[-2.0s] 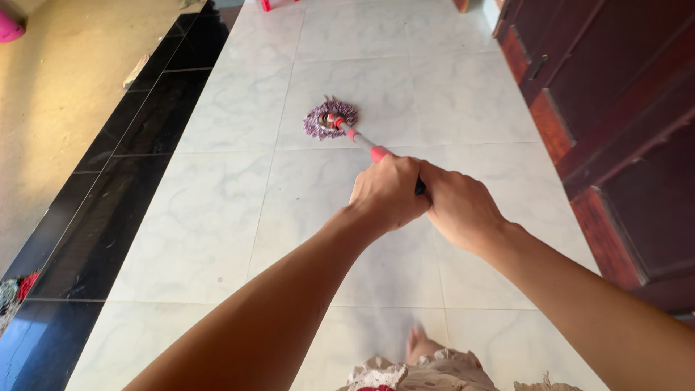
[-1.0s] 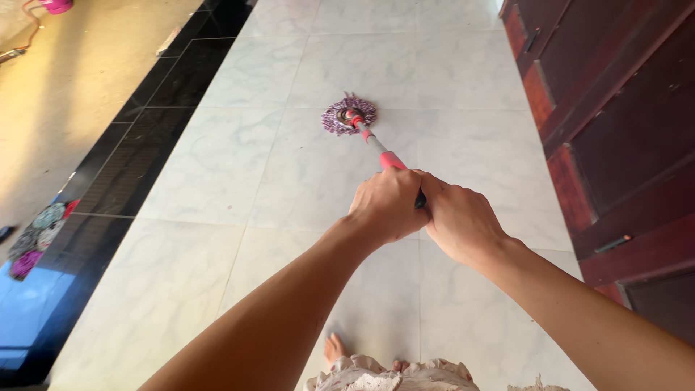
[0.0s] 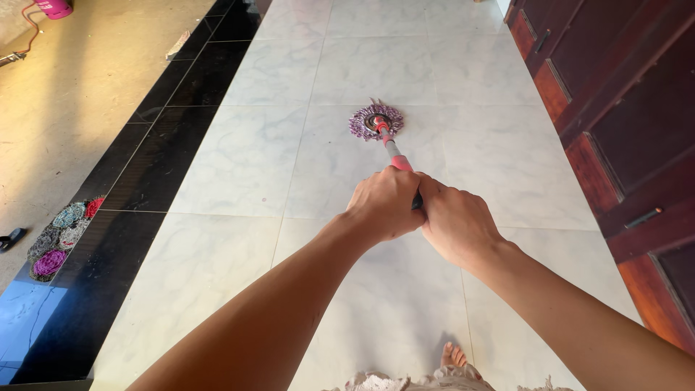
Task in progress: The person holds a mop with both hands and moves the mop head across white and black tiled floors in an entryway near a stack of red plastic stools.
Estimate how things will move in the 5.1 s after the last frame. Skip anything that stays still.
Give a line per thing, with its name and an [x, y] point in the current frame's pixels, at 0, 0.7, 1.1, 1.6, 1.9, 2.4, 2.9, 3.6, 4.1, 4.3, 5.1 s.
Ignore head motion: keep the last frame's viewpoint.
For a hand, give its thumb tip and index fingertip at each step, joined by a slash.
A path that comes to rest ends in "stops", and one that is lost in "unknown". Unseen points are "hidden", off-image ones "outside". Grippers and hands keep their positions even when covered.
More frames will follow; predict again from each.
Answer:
spin mop with purple head and pink-gray handle: [387, 137] [347, 150] [356, 121] [347, 74] [337, 48] [334, 18] outside outside outside outside [407, 44]
left hand: [410, 218]/[406, 209] [354, 214]/[351, 206] [370, 187]/[372, 178] [353, 130]/[353, 125] [350, 99]/[347, 96] [344, 62]/[342, 59] [348, 32]/[348, 32] [373, 12]/[370, 10] [374, 28]/[378, 26] [380, 38]/[385, 32] [436, 97]/[441, 92]
right hand: [429, 211]/[425, 189] [373, 207]/[368, 183] [382, 182]/[376, 160] [364, 127]/[360, 109] [357, 97]/[353, 83] [352, 61]/[347, 47] [352, 26]/[348, 13] [377, 6]/outside [387, 26]/[388, 18] [394, 37]/[395, 28] [457, 98]/[457, 88]

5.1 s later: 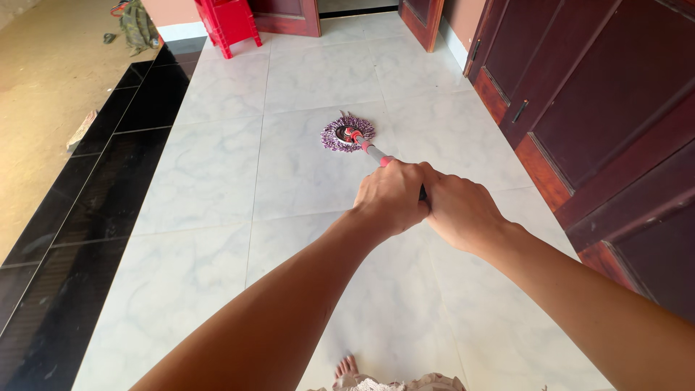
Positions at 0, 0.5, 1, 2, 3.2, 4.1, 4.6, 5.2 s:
spin mop with purple head and pink-gray handle: [364, 143] [399, 193] [396, 260] [533, 338] outside [337, 338] [356, 224] [363, 121]
left hand: [411, 209]/[415, 199] [445, 281]/[442, 269] [467, 360]/[463, 338] outside outside outside [384, 313]/[375, 305] [393, 205]/[386, 187]
right hand: [435, 203]/[432, 187] [461, 270]/[449, 240] [485, 338]/[476, 306] outside outside outside/[359, 376] [394, 302]/[388, 265] [396, 195]/[391, 166]

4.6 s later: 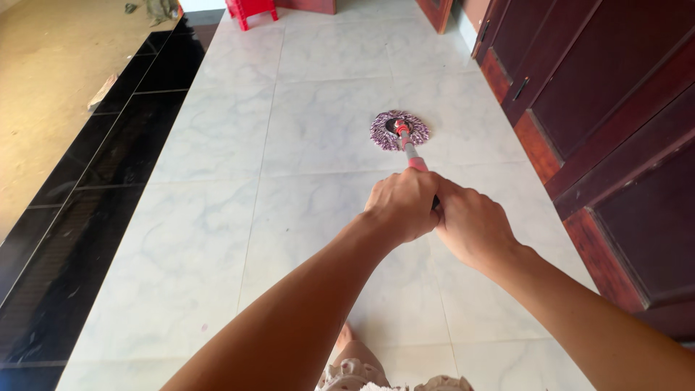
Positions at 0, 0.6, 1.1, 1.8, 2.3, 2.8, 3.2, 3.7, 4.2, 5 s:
spin mop with purple head and pink-gray handle: [407, 142] [411, 64] [417, 18] outside outside outside outside [492, 5] [532, 34] [643, 99]
left hand: [428, 216]/[419, 211] [434, 138]/[427, 124] [434, 76]/[428, 72] [466, 15]/[464, 11] [459, 15]/[455, 11] [474, 24]/[468, 21] [506, 30]/[501, 26] [543, 53]/[535, 52] [595, 88]/[582, 87] outside
right hand: [436, 209]/[430, 182] [437, 130]/[432, 107] [440, 69]/[435, 55] [470, 7]/outside [463, 10]/outside [477, 16]/[468, 6] [508, 26]/[495, 12] [544, 51]/[531, 35] [599, 88]/[578, 74] outside

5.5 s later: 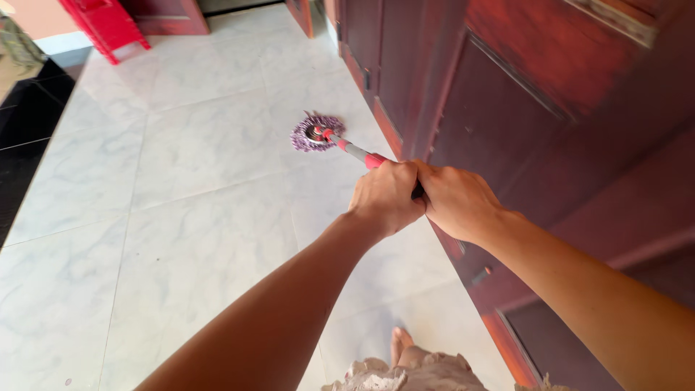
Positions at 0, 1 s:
spin mop with purple head and pink-gray handle: [341, 142] [365, 147]
left hand: [414, 201]/[410, 191] [456, 208]/[450, 202]
right hand: [425, 194]/[423, 183] [469, 196]/[468, 185]

